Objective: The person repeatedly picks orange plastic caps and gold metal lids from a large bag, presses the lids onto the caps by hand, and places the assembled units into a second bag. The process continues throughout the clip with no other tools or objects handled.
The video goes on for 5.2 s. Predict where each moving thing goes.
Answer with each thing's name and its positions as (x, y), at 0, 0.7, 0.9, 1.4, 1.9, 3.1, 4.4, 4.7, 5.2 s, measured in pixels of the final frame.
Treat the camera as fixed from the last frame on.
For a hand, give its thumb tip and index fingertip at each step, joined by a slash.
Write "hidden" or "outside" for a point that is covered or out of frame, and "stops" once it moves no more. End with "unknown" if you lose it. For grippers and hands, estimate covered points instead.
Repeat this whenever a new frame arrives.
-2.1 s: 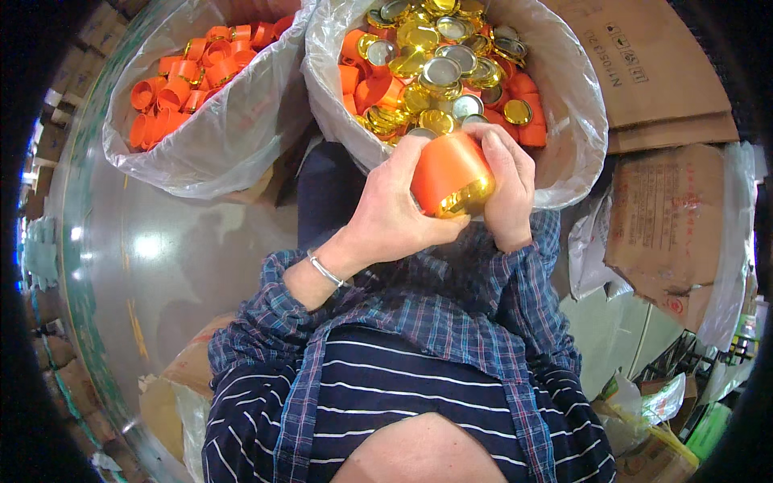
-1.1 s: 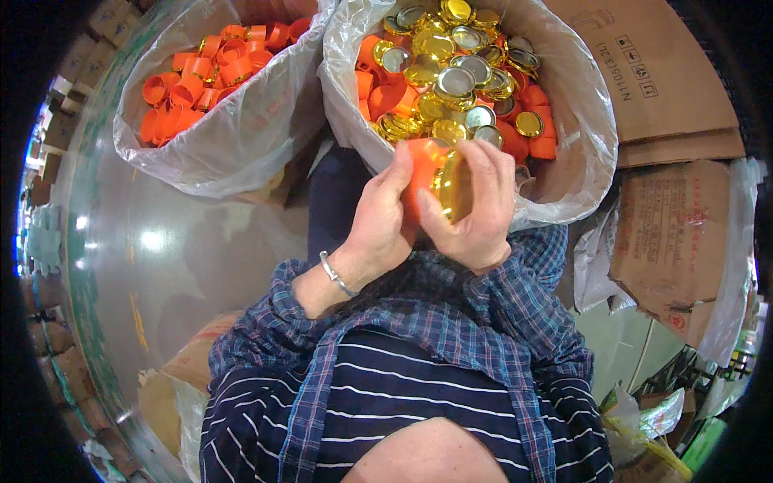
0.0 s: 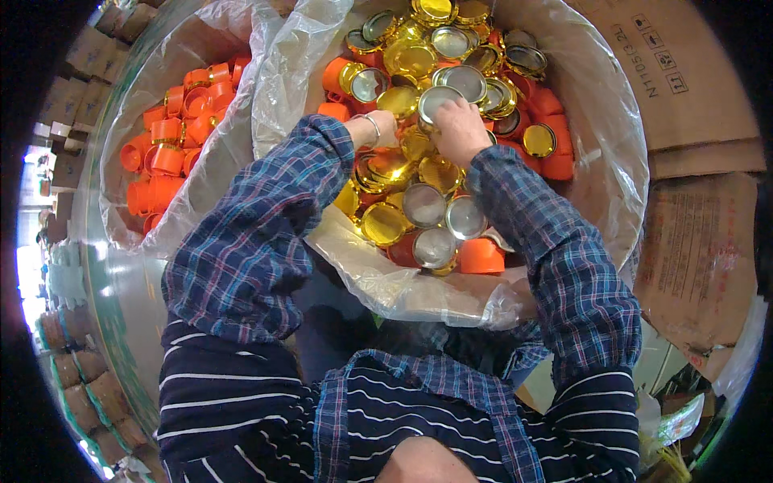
orange plastic cap: hidden (421, 232) (410, 288) (420, 290) (435, 278) (383, 307) hidden hidden hidden
gold metal lid: (440, 106) (468, 238) (457, 316) (468, 281) hidden (406, 339) hidden hidden hidden
left hand: (395, 149)/(386, 137) (373, 192)/(408, 166) (357, 256)/(401, 218) (402, 301)/(420, 268) (405, 290)/(427, 273) (365, 261)/(417, 262) (418, 178)/(419, 148) (416, 167)/(417, 138) (397, 112)/(406, 102)
right hand: (437, 130)/(438, 122) (479, 225)/(489, 170) (407, 346)/(474, 252) (439, 290)/(462, 223) (468, 258)/(463, 212) (377, 350)/(384, 324) (487, 167)/(477, 148) (490, 166)/(481, 155) (501, 143)/(499, 134)

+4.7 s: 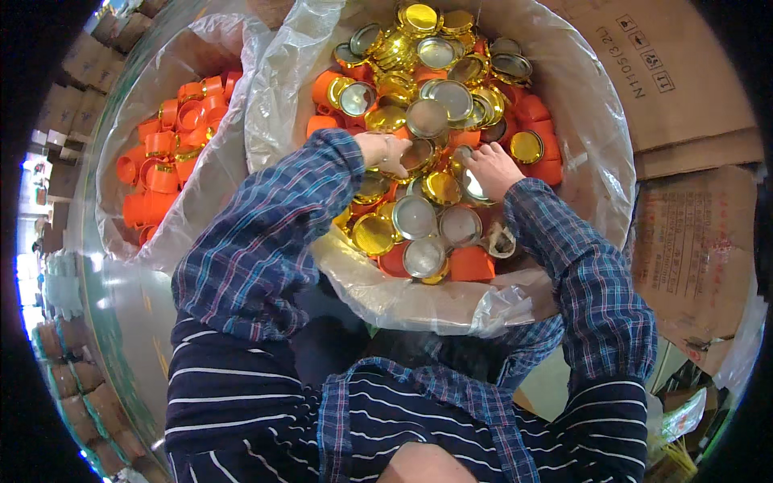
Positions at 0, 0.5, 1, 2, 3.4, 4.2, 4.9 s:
orange plastic cap: hidden (385, 140) (391, 248) (405, 314) (406, 318) (411, 305) (397, 311)
gold metal lid: hidden (469, 164) (450, 173) (457, 308) (434, 337) (439, 322) (417, 344)
left hand: (406, 177)/(406, 149) (383, 124)/(392, 114) (336, 219)/(355, 192) (414, 354)/(385, 262) (434, 361)/(417, 280) (397, 277)/(404, 228) (432, 360)/(375, 277)
right hand: (479, 174)/(469, 163) (488, 151)/(485, 142) (474, 168)/(485, 144) (448, 302)/(452, 233) (435, 266)/(410, 269) (461, 256)/(422, 229) (464, 297)/(425, 262)

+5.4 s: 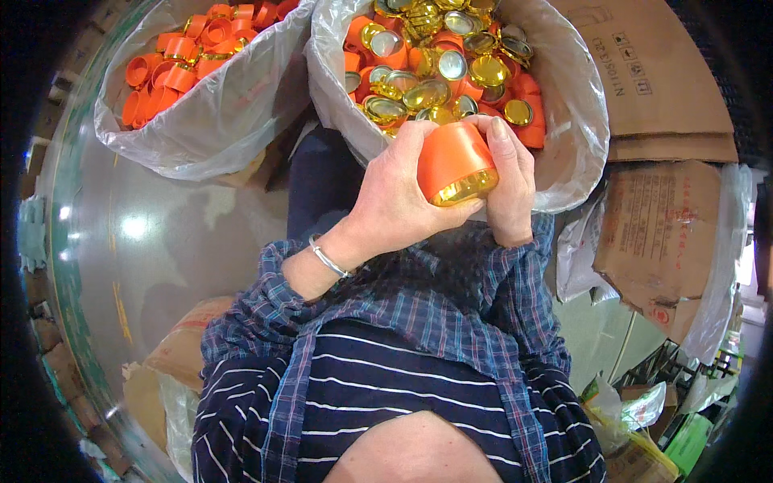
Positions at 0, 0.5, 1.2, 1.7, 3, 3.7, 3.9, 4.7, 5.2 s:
orange plastic cap: (454, 158) (461, 166) (460, 179) (437, 128) (418, 144) (417, 152) (416, 146) (339, 131) hidden
gold metal lid: (466, 188) (472, 195) (472, 210) (492, 132) (447, 141) (449, 160) (456, 139) (373, 156) hidden
left hand: (477, 203)/(443, 131) (473, 204)/(451, 139) (474, 222)/(453, 153) (463, 197)/(444, 154) (404, 125)/(428, 119) (386, 113)/(427, 109) (375, 126)/(422, 117) (295, 93)/(342, 85) (411, 43)/(402, 27)
right hand: (502, 120)/(466, 124) (499, 127)/(466, 132) (512, 122)/(463, 141) (493, 139)/(465, 121) (436, 142)/(442, 99) (431, 151)/(462, 100) (431, 135)/(457, 103) (362, 173)/(389, 96) (488, 133)/(502, 130)

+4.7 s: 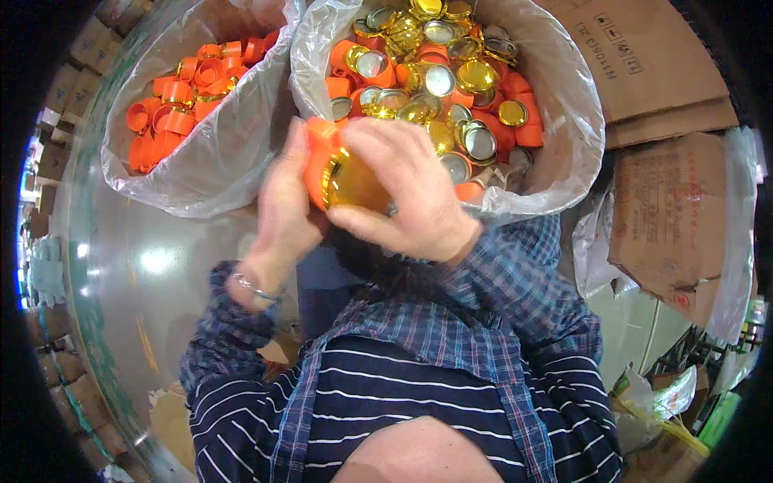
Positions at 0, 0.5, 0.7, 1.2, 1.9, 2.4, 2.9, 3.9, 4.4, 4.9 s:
orange plastic cap: hidden hidden (383, 77) (392, 75) (460, 86) (465, 148) (438, 152) (455, 170) (436, 153) (416, 160)
gold metal lid: hidden (479, 146) (476, 148) (467, 139) (510, 92) (497, 148) (468, 150) (475, 194) (476, 160) (453, 164)
left hand: (278, 133)/(321, 119) (388, 63)/(379, 48) (398, 72)/(391, 64) (395, 67)/(398, 66) (419, 68)/(428, 50) (433, 110)/(455, 90) (414, 104)/(435, 92) (481, 218)/(451, 147) (442, 159)/(436, 136) (402, 127)/(428, 128)
right hand: (345, 204)/(356, 128) (485, 139)/(499, 133) (475, 145)/(493, 135) (482, 126)/(480, 123) (493, 98)/(521, 94) (471, 165)/(513, 96) (444, 142)/(464, 100) (500, 132)/(466, 133) (495, 128)/(476, 116) (420, 167)/(442, 123)

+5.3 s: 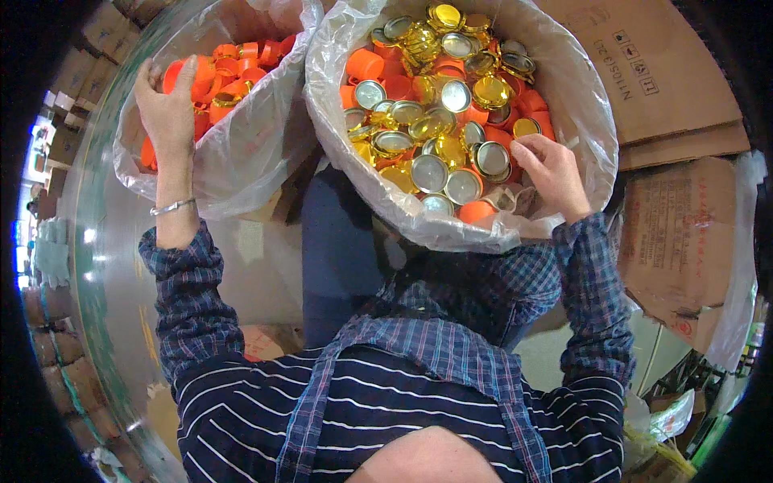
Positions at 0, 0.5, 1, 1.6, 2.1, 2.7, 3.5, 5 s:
gold metal lid: (352, 135) (226, 100) stops
orange plastic cap: (365, 65) hidden hidden (446, 92) (428, 154) (450, 189) (427, 193) (358, 185)
gold metal lid: (492, 158) (491, 167) (492, 173) (500, 147) (491, 130) (467, 192) hidden (390, 207)
left hand: (207, 45)/(182, 45) (394, 53)/(384, 48) (387, 77)/(382, 75) (444, 69)/(442, 74) (385, 127)/(412, 120) (414, 161)/(436, 155) (458, 231)/(432, 190) (318, 144)/(360, 140)
right hand: (513, 147)/(515, 142) (494, 162)/(509, 147) (490, 161)/(499, 142) (508, 136)/(511, 129) (504, 118)/(505, 106) (450, 226)/(479, 144) (468, 172)/(446, 153) (380, 222)/(396, 148)

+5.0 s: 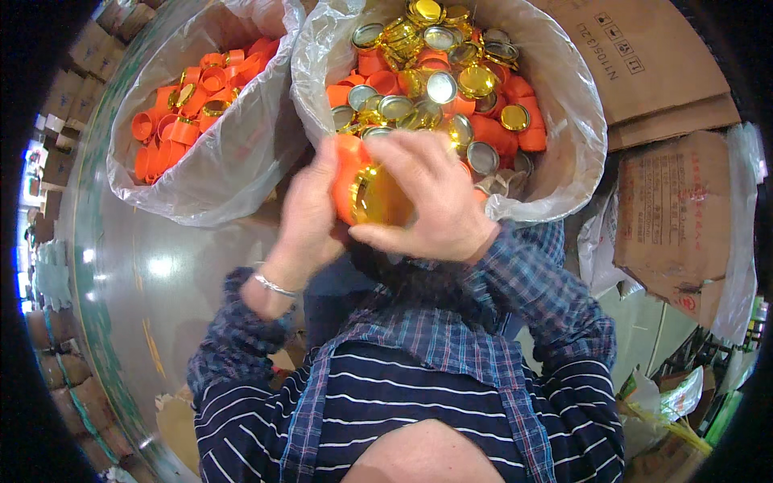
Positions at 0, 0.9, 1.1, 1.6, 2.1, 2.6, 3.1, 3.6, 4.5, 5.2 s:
orange plastic cap: hidden hidden (377, 82) (401, 90) (417, 166) (424, 169) (432, 179) (431, 177) (437, 176) (380, 184)
gold metal lid: hidden (478, 173) (476, 155) (466, 125) (452, 160) (451, 166) (464, 169) (459, 201) (471, 166) (403, 210)
left hand: (306, 141)/(348, 134) (398, 110)/(384, 104) (387, 84)/(374, 79) (366, 65)/(370, 57) (392, 127)/(403, 115) (399, 146)/(407, 128) (419, 159)/(437, 160) (462, 229)/(429, 158) (415, 155)/(444, 149) (357, 150)/(399, 142)
right hand: (372, 211)/(381, 137) (473, 164)/(472, 160) (473, 146)/(475, 142) (476, 102)/(482, 104) (418, 189)/(453, 107) (436, 174)/(452, 121) (444, 168)/(446, 139) (473, 138)/(449, 134) (456, 163)/(463, 137) (382, 213)/(392, 161)

